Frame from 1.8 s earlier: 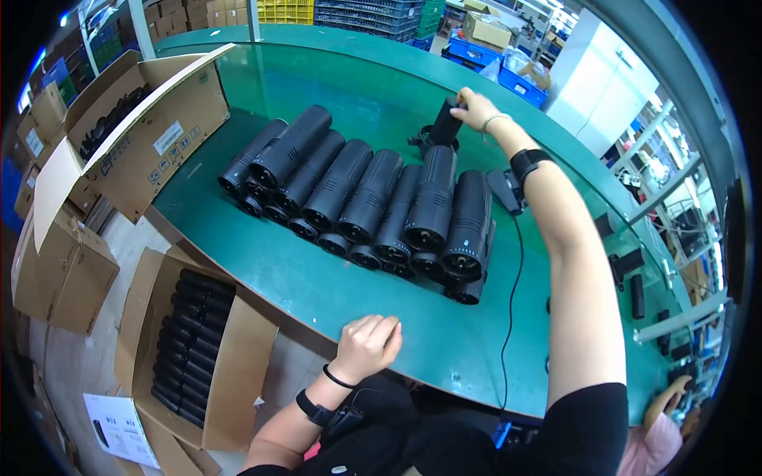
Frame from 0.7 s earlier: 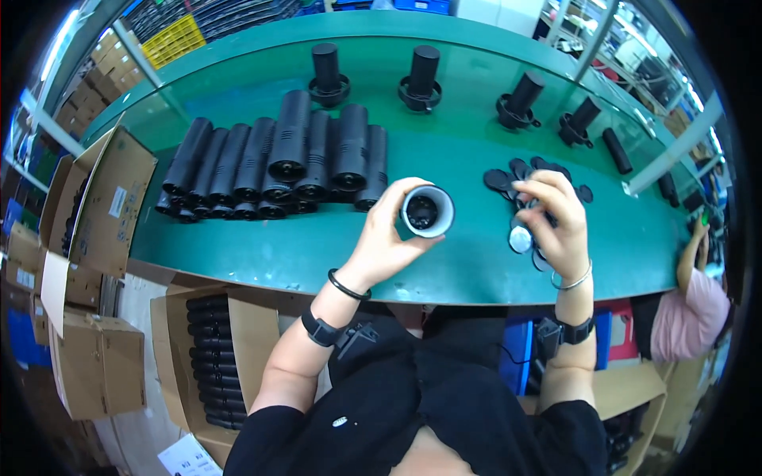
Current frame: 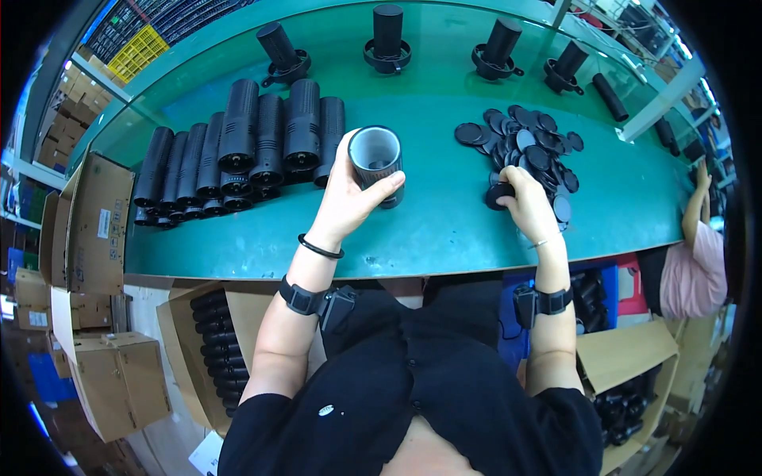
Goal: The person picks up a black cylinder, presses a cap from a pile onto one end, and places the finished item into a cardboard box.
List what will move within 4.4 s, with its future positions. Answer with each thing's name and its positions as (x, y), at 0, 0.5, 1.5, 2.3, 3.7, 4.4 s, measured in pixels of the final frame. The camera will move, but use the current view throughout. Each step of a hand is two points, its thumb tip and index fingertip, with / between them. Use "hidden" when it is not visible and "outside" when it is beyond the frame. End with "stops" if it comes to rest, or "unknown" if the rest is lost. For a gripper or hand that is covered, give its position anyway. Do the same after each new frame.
black ribbed cylinder: (379, 165) (421, 196) (424, 181) (427, 182) (408, 192) (397, 189)
round black cap: (499, 195) (471, 171) (465, 179) (463, 176) (406, 192) (394, 189)
left hand: (402, 178)/(374, 132) (437, 234)/(442, 168) (446, 208)/(448, 154) (478, 214)/(455, 157) (434, 209)/(407, 131) (417, 207)/(389, 135)
right hand: (502, 199)/(506, 180) (481, 165)/(478, 154) (468, 208)/(464, 148) (474, 205)/(461, 160) (419, 196)/(401, 166) (406, 191)/(384, 163)

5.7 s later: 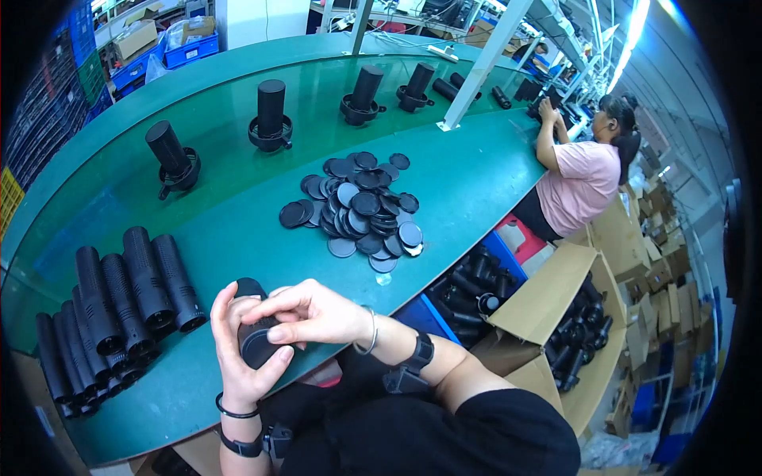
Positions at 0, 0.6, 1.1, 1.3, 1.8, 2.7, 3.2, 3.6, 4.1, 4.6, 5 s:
black ribbed cylinder: (255, 324) (255, 214) (133, 163) (139, 180) (147, 180) stops
black ribbed cylinder: (98, 299) (98, 299) (98, 299) (98, 299) (98, 299) (230, 306) (242, 290) (242, 293) (254, 295) (269, 309) (252, 278)
round black cap: (261, 346) (206, 181) (95, 168) (110, 182) hidden hidden hidden hidden hidden hidden hidden
round black cap: hidden hidden hidden hidden hidden hidden (296, 207) (298, 215) (263, 250) (262, 274) (290, 238)
left hand: (289, 349)/(227, 283) (217, 384)/(184, 338) (207, 375)/(204, 373) (207, 373)/(204, 373) (207, 372)/(205, 372) (254, 332)/(209, 299) (259, 312)/(227, 276) (259, 320)/(226, 277) (274, 332)/(244, 273) (283, 351)/(265, 289) (280, 314)/(238, 264)
right hand: (271, 343)/(245, 317) (278, 293)/(267, 206) (118, 183)/(120, 142) (119, 200)/(121, 169) (89, 223)/(101, 227) (295, 193)/(284, 180) (300, 219)/(297, 197) (300, 237)/(288, 203) (279, 272)/(250, 230) (288, 290)/(241, 238) (315, 241)/(275, 202)

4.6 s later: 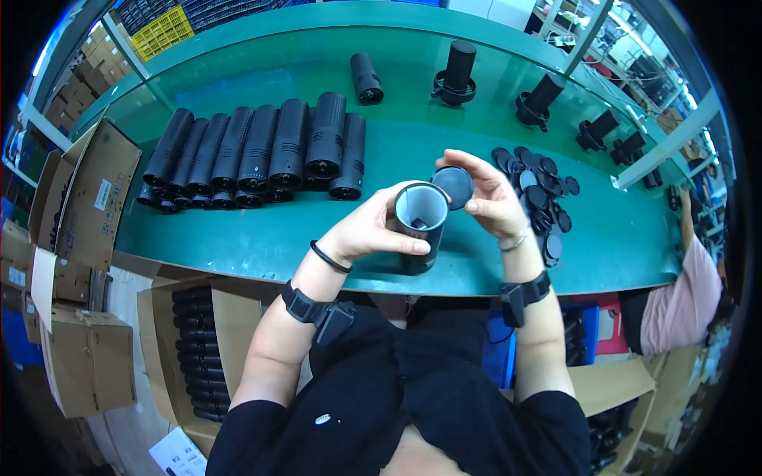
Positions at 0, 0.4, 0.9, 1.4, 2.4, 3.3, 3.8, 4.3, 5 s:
black ribbed cylinder: (420, 225) (420, 193) (434, 186) (438, 194) (437, 195) (416, 205) (411, 212) (396, 182) (366, 79)
round black cap: (451, 187) (484, 177) (483, 185) (464, 190) (458, 190) (431, 198) (426, 207) (351, 158) (349, 61)
left hand: (430, 254)/(443, 201) (443, 227)/(433, 169) (452, 212)/(437, 162) (468, 228)/(456, 165) (465, 209)/(450, 171) (453, 214)/(431, 151) (441, 218)/(425, 161) (337, 180)/(340, 140) (341, 246)/(340, 238)
right hand: (467, 210)/(448, 152) (506, 190)/(484, 145) (480, 214)/(477, 158) (466, 220)/(465, 165) (458, 220)/(453, 171) (438, 192)/(421, 174) (435, 188)/(421, 181) (423, 229)/(415, 159) (351, 77)/(360, 69)

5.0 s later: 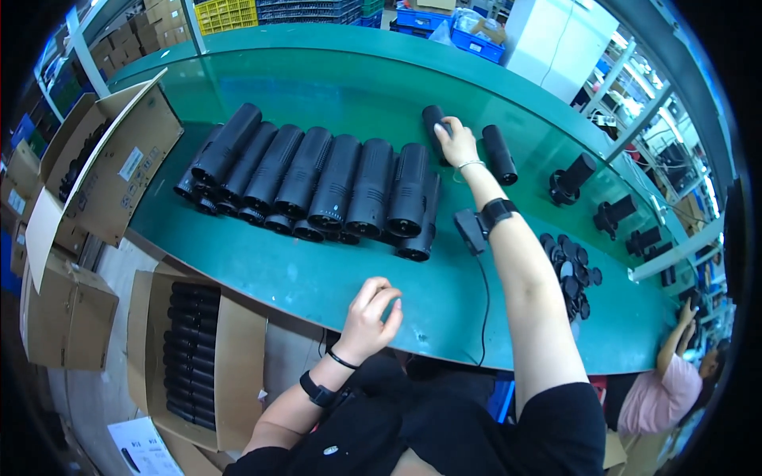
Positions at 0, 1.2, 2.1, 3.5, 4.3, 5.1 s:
black ribbed cylinder: (437, 132) (540, 196) stops
black ribbed cylinder: (407, 189) (465, 261) (469, 259) (446, 241) (482, 248) (466, 238)
round black cap: hidden (531, 259) (559, 266) (558, 320) (556, 309) (550, 302)
left hand: (396, 304)/(398, 296) (487, 291)/(489, 241) (495, 294)/(492, 284) (491, 272)/(486, 225) (507, 286)/(505, 235) (500, 274)/(490, 220)
right hand: (430, 129)/(438, 122) (522, 267)/(533, 244) (560, 258)/(535, 230) (561, 322)/(549, 289) (549, 318)/(545, 270) (562, 296)/(536, 263)

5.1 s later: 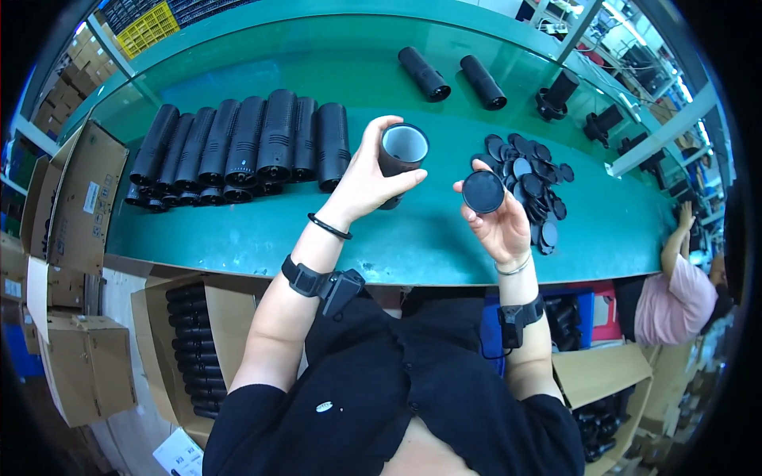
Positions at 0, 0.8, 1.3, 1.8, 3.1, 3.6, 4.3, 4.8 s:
black ribbed cylinder: (399, 156) (416, 180) (411, 181) (413, 183) (464, 176) (520, 204) (419, 71) (470, 80)
round black cap: (483, 192) (452, 176) (451, 178) (451, 179) (424, 196) (358, 188) (415, 55) hidden
left hand: (426, 177)/(401, 125) (442, 205)/(439, 153) (449, 211)/(442, 155) (459, 207)/(440, 158) (442, 212)/(425, 153) (380, 194)/(376, 147) (362, 237)/(364, 229) (341, 216)/(312, 178)
right hand: (510, 188)/(473, 160) (455, 206)/(453, 156) (458, 208)/(450, 159) (461, 207)/(444, 162) (428, 195)/(414, 170) (405, 214)/(405, 155) (423, 94)/(437, 71) (352, 110)/(352, 110)

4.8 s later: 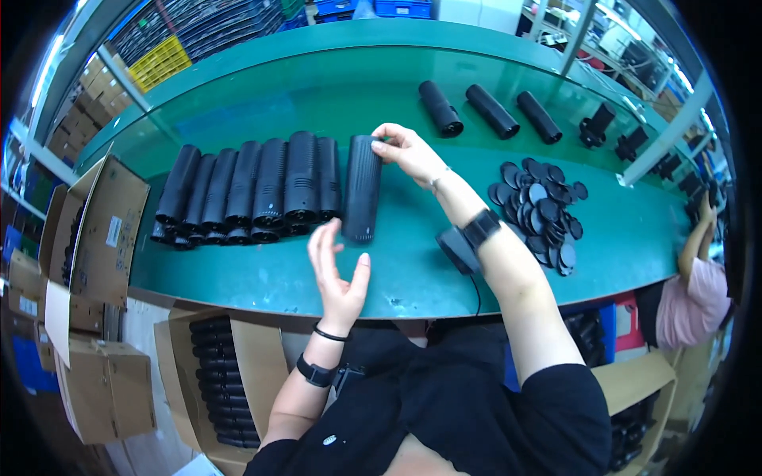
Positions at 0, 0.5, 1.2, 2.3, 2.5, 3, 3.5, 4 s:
black ribbed cylinder: (362, 188) (372, 225) (424, 222) (432, 237) (435, 240) (443, 241) (425, 210) (424, 199)
round black cap: hidden (511, 173) (485, 194) (465, 209) (466, 203) (474, 198) (483, 206) (479, 196)
left hand: (367, 256)/(337, 221) (398, 243)/(371, 197) (441, 252)/(434, 198) (449, 264)/(446, 207) (451, 267)/(449, 209) (460, 267)/(455, 210) (447, 236)/(428, 183) (448, 225)/(431, 173)
right hand: (370, 151)/(370, 151) (514, 185)/(509, 168) (503, 184)/(500, 177) (479, 224)/(467, 182) (484, 220)/(466, 184) (488, 218)/(468, 172) (515, 208)/(482, 174) (478, 223)/(471, 167)

